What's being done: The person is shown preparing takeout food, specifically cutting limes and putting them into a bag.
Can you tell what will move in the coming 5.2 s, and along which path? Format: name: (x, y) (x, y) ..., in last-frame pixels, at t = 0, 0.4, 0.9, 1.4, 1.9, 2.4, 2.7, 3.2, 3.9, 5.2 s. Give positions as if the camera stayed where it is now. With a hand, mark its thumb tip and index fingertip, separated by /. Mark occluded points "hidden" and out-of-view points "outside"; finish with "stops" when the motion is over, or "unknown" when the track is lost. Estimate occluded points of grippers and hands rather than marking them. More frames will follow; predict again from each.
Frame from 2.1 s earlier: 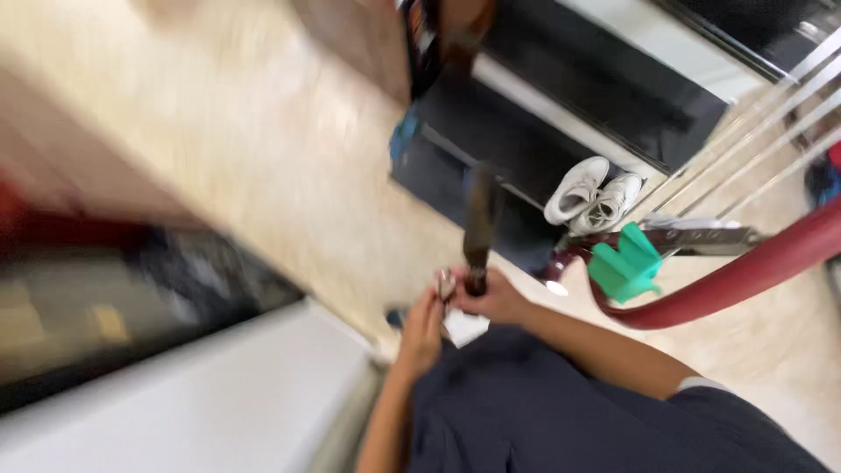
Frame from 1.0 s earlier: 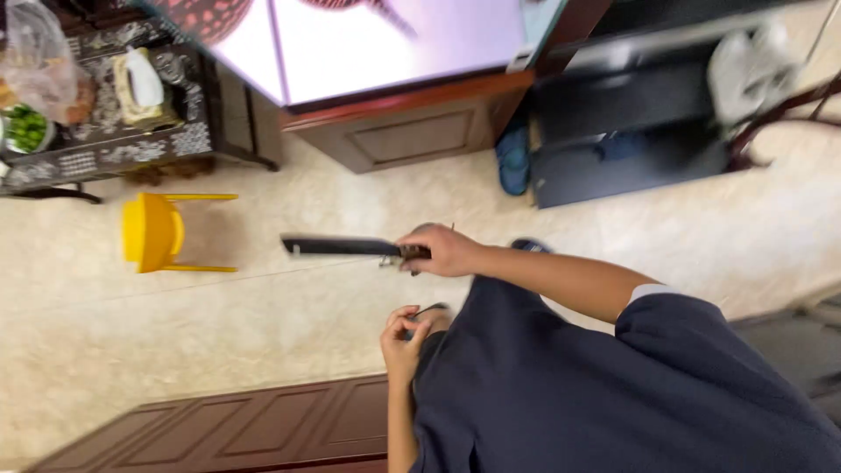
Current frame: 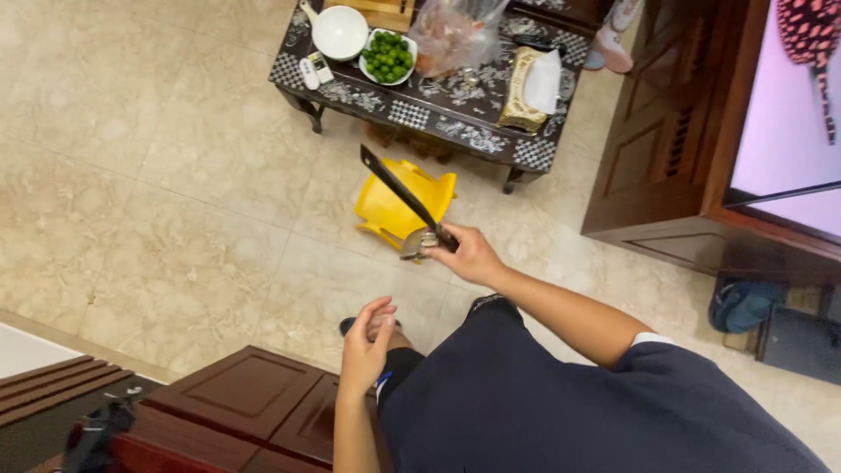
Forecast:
dark-bladed knife with wooden handle: (409, 198) (297, 108) (241, 8) outside (317, 3) (263, 15) (259, 20) (270, 41) (269, 38) outside
metal strainer with red handle: (420, 244) (279, 160) (206, 61) outside outside outside outside (339, 3) (332, 24) (336, 16)
left hand: (388, 312)/(384, 293) (207, 220)/(223, 216) (61, 170)/(65, 169) outside outside outside outside outside outside/(349, 2) (501, 5)/(509, 16)
right hand: (427, 253)/(428, 236) (286, 158)/(295, 146) (215, 49)/(227, 53) outside outside/(295, 4) (266, 2)/(265, 3) (267, 8)/(271, 8) (278, 35)/(283, 28) (270, 32)/(281, 33) outside

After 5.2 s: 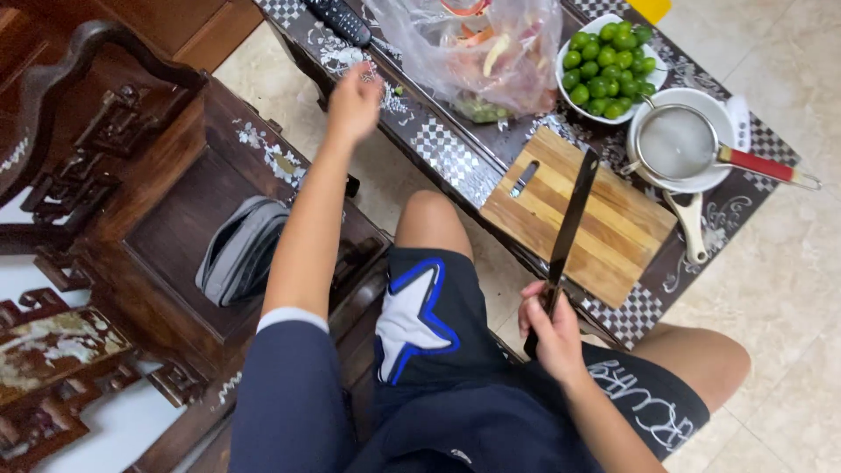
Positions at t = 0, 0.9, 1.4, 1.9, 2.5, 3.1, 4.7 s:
dark-bladed knife with wooden handle: (562, 250) (554, 236) (571, 265) (597, 281) (582, 271) (579, 283) (564, 272)
left hand: (378, 80)/(369, 65) (343, 19)/(332, 15) outside (612, 100)/(614, 76) (553, 131)/(567, 142) (516, 94)/(496, 84) (475, 17)/(474, 3)
right hand: (531, 304)/(527, 297) (517, 288)/(511, 283) (545, 306)/(539, 300) (570, 322)/(566, 311) (556, 313)/(550, 304) (555, 325)/(550, 315) (534, 318)/(530, 309)

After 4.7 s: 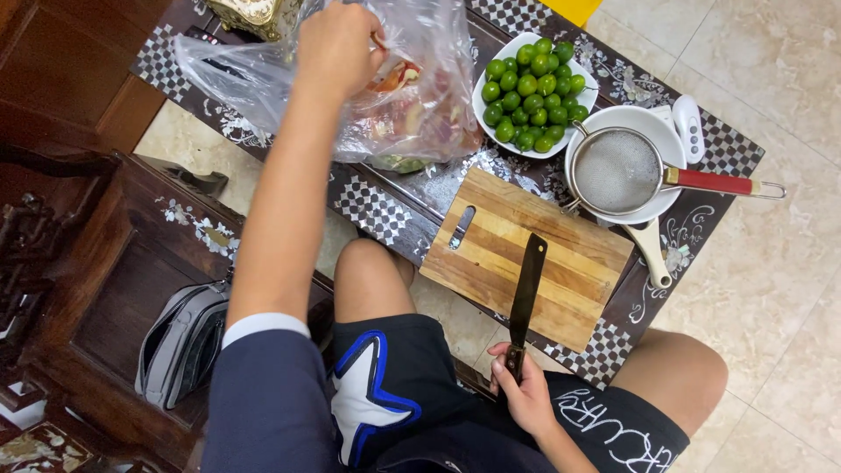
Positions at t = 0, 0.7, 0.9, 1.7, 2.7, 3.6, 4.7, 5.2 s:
dark-bladed knife with wooden handle: (522, 310) (519, 318) (517, 330) (509, 323) (513, 327) (508, 332) (522, 324) (561, 301)
clear plastic bag of peels: (374, 92) (379, 92) (382, 95) (372, 106) (374, 89) (387, 149) stops
small green lime: hidden hidden hidden hidden hidden (371, 145) (412, 255) (515, 265)
left hand: (373, 58)/(368, 43) (338, 51)/(337, 23) (321, 86)/(334, 53) (329, 70)/(302, 62) (345, 126)/(346, 123) (399, 147)/(376, 139) (451, 277)/(423, 243) (520, 280)/(522, 260)
right hand: (495, 367)/(491, 355) (493, 379)/(489, 368) (493, 388)/(490, 377) (485, 381)/(482, 371) (489, 386)/(486, 374) (486, 394)/(482, 381) (505, 388)/(502, 373) (539, 358)/(544, 348)

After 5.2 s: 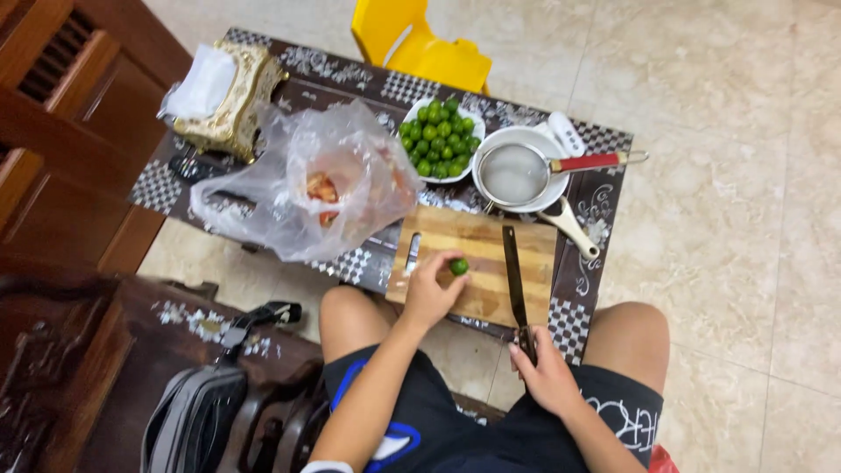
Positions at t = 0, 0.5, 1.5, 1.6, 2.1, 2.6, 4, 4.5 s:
dark-bladed knife with wooden handle: (516, 293) (507, 293) (493, 292) (493, 292) (485, 273) (482, 283) (505, 277) (505, 277)
small green lime: (459, 265) (473, 279) (475, 276) (475, 276) (477, 276) (475, 278) (529, 174) (513, 171)
left hand: (467, 277)/(463, 260) (477, 291)/(474, 267) (477, 287)/(471, 272) (477, 287)/(470, 271) (478, 287)/(472, 272) (476, 289)/(470, 269) (507, 251)/(494, 223) (508, 253)/(507, 240)
right hand: (513, 349)/(516, 341) (515, 345)/(511, 332) (505, 347)/(511, 330) (505, 349)/(512, 332) (499, 332)/(506, 317) (496, 338)/(507, 320) (525, 188)/(528, 170) (512, 178)/(520, 167)

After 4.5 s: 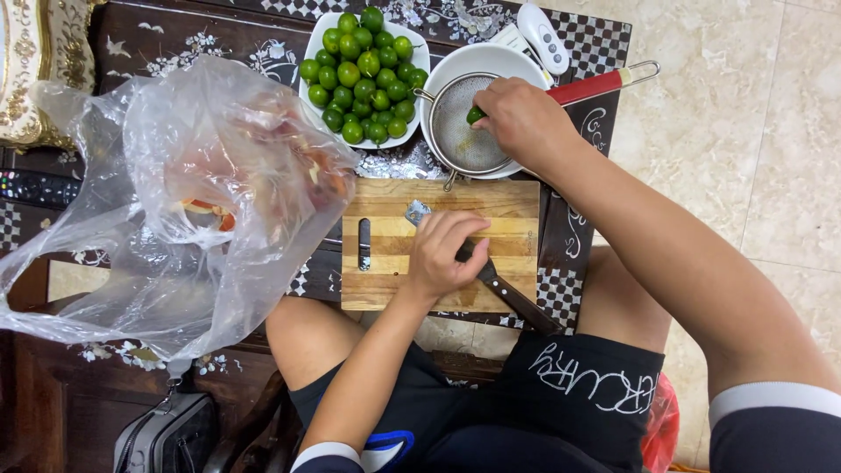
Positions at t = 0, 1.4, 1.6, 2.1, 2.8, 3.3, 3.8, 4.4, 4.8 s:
small lime end slice: hidden (456, 213) (456, 209) (456, 204) (461, 203) (460, 202) (457, 201) (453, 206) (443, 236)
left hand: (484, 237)/(481, 222) (458, 218)/(451, 207) (458, 214)/(451, 205) (460, 211)/(452, 199) (462, 210)/(456, 198) (464, 209)/(453, 198) (464, 208)/(452, 197) (457, 212)/(447, 202) (442, 248)/(431, 237)

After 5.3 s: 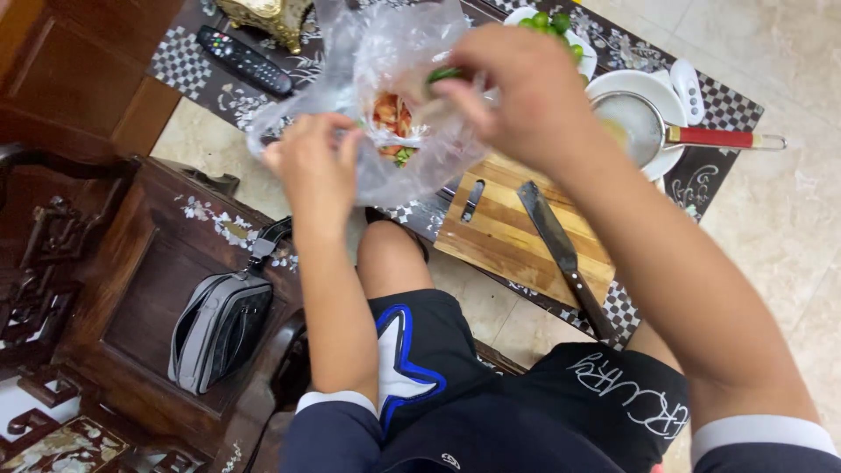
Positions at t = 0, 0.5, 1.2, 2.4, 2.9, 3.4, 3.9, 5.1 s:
dark-bladed knife with wooden handle: (565, 260) (565, 260) (562, 259) (548, 269) (537, 252) (530, 233) (533, 241) (563, 255)
clear plastic bag of peels: (381, 116) (383, 116) (358, 115) stops
small green lime: hidden hidden hidden (528, 237) (527, 232) (526, 232) (526, 232) (594, 219)
left hand: (356, 128)/(344, 124) (370, 150)/(360, 132) (537, 125)/(548, 108) (528, 245)/(528, 230) (523, 240)/(521, 228) (522, 238)/(520, 227) (522, 240)/(522, 224) (587, 231)/(596, 207)
right hand: (452, 82)/(464, 73) (461, 139)/(450, 124) (575, 313)/(594, 281) (548, 327)/(557, 312) (538, 316)/(549, 299) (532, 301)/(545, 286) (534, 306)/(548, 292) (599, 229)/(593, 210)

